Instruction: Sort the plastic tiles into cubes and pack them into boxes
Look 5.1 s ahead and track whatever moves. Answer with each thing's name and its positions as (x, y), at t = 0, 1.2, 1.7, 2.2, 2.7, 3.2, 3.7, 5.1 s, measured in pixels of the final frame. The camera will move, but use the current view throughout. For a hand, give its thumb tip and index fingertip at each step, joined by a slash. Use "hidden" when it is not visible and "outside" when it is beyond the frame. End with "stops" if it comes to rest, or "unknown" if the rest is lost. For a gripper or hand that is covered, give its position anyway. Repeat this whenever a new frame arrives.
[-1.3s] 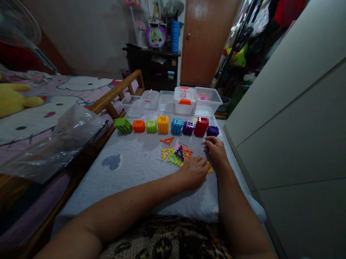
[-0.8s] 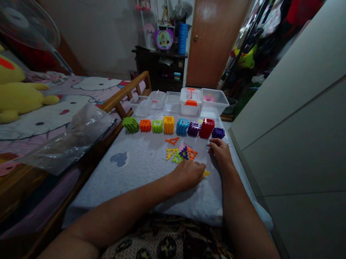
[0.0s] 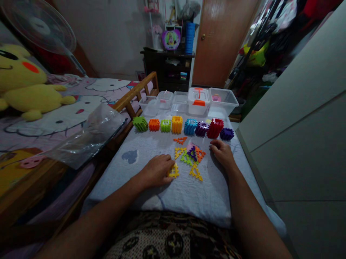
yellow square tile: (173, 170) (178, 117) stops
purple triangle tile: (192, 153) (192, 153) (192, 153) (194, 152) (206, 149) (206, 150) (236, 131) (227, 131)
left hand: (172, 177)/(173, 169) (175, 121)/(179, 115) (182, 145)/(186, 140) (183, 151)/(184, 141) stops
right hand: (212, 147)/(210, 144) (212, 147)/(209, 144) (206, 148)/(205, 145) (195, 157)/(193, 152) (212, 146)/(210, 144) (212, 156)/(213, 155) (233, 138)/(235, 141) (206, 149)/(205, 148)

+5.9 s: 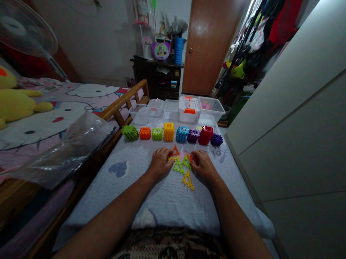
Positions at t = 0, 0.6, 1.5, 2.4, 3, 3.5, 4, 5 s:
orange triangle tile: (175, 152) (174, 155) (179, 158) (175, 155) (173, 155) (174, 155) (166, 148) (146, 129)
orange triangle tile: (190, 158) (194, 156) (189, 157) (189, 153) (177, 154) (176, 154) (168, 147) (147, 127)
left hand: (173, 159)/(175, 154) (173, 158)/(174, 155) (173, 164)/(180, 157) (171, 157)/(173, 152) (172, 157)/(172, 153) (172, 157)/(170, 156) (161, 151)/(161, 151) (142, 132)/(140, 134)
right hand: (192, 162)/(190, 156) (196, 160)/(195, 155) (191, 160)/(190, 156) (191, 157)/(191, 152) (178, 157)/(177, 150) (180, 158)/(182, 159) (183, 154)/(183, 151) (185, 156)/(184, 153)

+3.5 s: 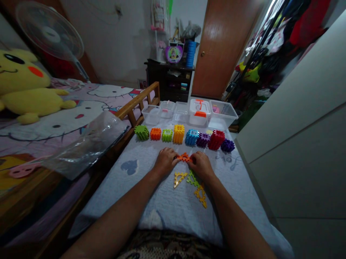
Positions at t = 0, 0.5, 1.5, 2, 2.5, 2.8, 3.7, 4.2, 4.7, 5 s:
orange triangle tile: (183, 158) (176, 150) (157, 130) stops
orange triangle tile: (185, 157) (177, 149) (158, 128) stops
lime green triangle tile: (192, 180) (192, 180) (192, 180) (192, 180) (192, 180) (192, 180) (194, 177) (191, 173) stops
lime green triangle tile: (192, 173) (192, 173) (192, 173) (192, 173) (196, 171) (197, 164) (199, 159) (199, 168) (196, 174) (197, 174)
yellow triangle tile: (179, 178) (179, 178) (179, 178) (179, 178) (182, 178) (181, 166) (185, 170) stops
left hand: (180, 159)/(179, 158) (171, 153)/(170, 152) (153, 133)/(151, 134) (162, 137)/(157, 137) (180, 183)/(180, 175) (177, 169)/(180, 162) (191, 178)/(190, 181) (184, 172)/(189, 166) (191, 181)/(194, 164) (192, 179)/(192, 168)
right hand: (188, 161)/(190, 162) (192, 157)/(193, 154) (194, 160)/(193, 157) (198, 158)/(196, 156) (198, 171)/(198, 169) (197, 167)/(194, 160) (201, 160)/(197, 154) (199, 161)/(195, 161) (192, 163)/(189, 163) (196, 163)/(192, 160)

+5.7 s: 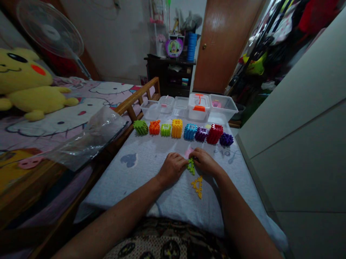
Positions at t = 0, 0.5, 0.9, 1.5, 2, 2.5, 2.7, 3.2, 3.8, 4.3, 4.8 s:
lime green triangle tile: (191, 167) (190, 168) (190, 154) (190, 155) (186, 153) (167, 139) (163, 129) (166, 125) stops
lime green triangle tile: (191, 165) (191, 166) (191, 152) (191, 154) (186, 152) (167, 138) (163, 127) (166, 125) stops
left hand: (188, 165)/(188, 166) (185, 167)/(188, 167) (187, 167)/(185, 159) (187, 159)/(185, 159) (181, 158)/(181, 158) (160, 144)/(160, 144) (157, 133)/(156, 135) (163, 129)/(162, 131) (164, 130)/(162, 131) (165, 129)/(162, 129) (175, 163)/(177, 158)
right hand: (193, 159)/(189, 160) (193, 161)/(190, 162) (197, 155)/(195, 154) (196, 156)/(195, 155) (193, 155)/(192, 155) (191, 157)/(188, 154) stops

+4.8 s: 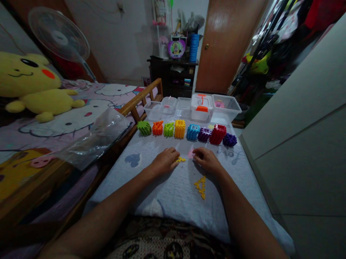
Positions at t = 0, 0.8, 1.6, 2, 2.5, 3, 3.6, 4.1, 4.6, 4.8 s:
yellow triangle tile: (180, 160) (176, 157) (176, 157) (178, 157) (188, 156) (187, 155) (187, 155) (181, 123) stops
yellow triangle tile: (201, 187) (204, 186) (199, 167) (194, 167) (197, 158) (189, 156) (188, 154) (182, 121) stops
left hand: (178, 163)/(180, 158) (202, 188)/(200, 189) (194, 169)/(201, 161) (174, 160)/(175, 157) (185, 158)/(187, 151) (184, 159)/(182, 157) (183, 158)/(182, 157) (175, 127)/(175, 128) stops
right hand: (195, 157)/(192, 154) (196, 157)/(192, 154) (199, 155)/(196, 155) (200, 170)/(200, 166) (199, 161)/(198, 156) (190, 159)/(191, 154) (193, 157)/(195, 158) (196, 153)/(194, 151) stops

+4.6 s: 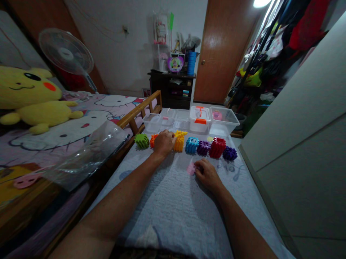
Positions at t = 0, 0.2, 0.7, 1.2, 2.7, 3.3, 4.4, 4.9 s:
small clear plastic box: (152, 122) (152, 122) (152, 122) (152, 121) (153, 120) (171, 138) (194, 173) (195, 175)
left hand: (175, 137)/(174, 138) (175, 138)/(174, 139) (173, 141)/(172, 139) (160, 126)/(162, 124) (152, 123)/(153, 124) (163, 147)/(169, 140) (191, 185)/(182, 157) (192, 186)/(183, 157)
right hand: (197, 169)/(194, 168) (197, 170)/(194, 169) (197, 170)/(194, 169) (197, 170)/(194, 170) (159, 127)/(155, 120) (179, 148)/(177, 148) (229, 161)/(231, 142) (228, 160)/(225, 149)

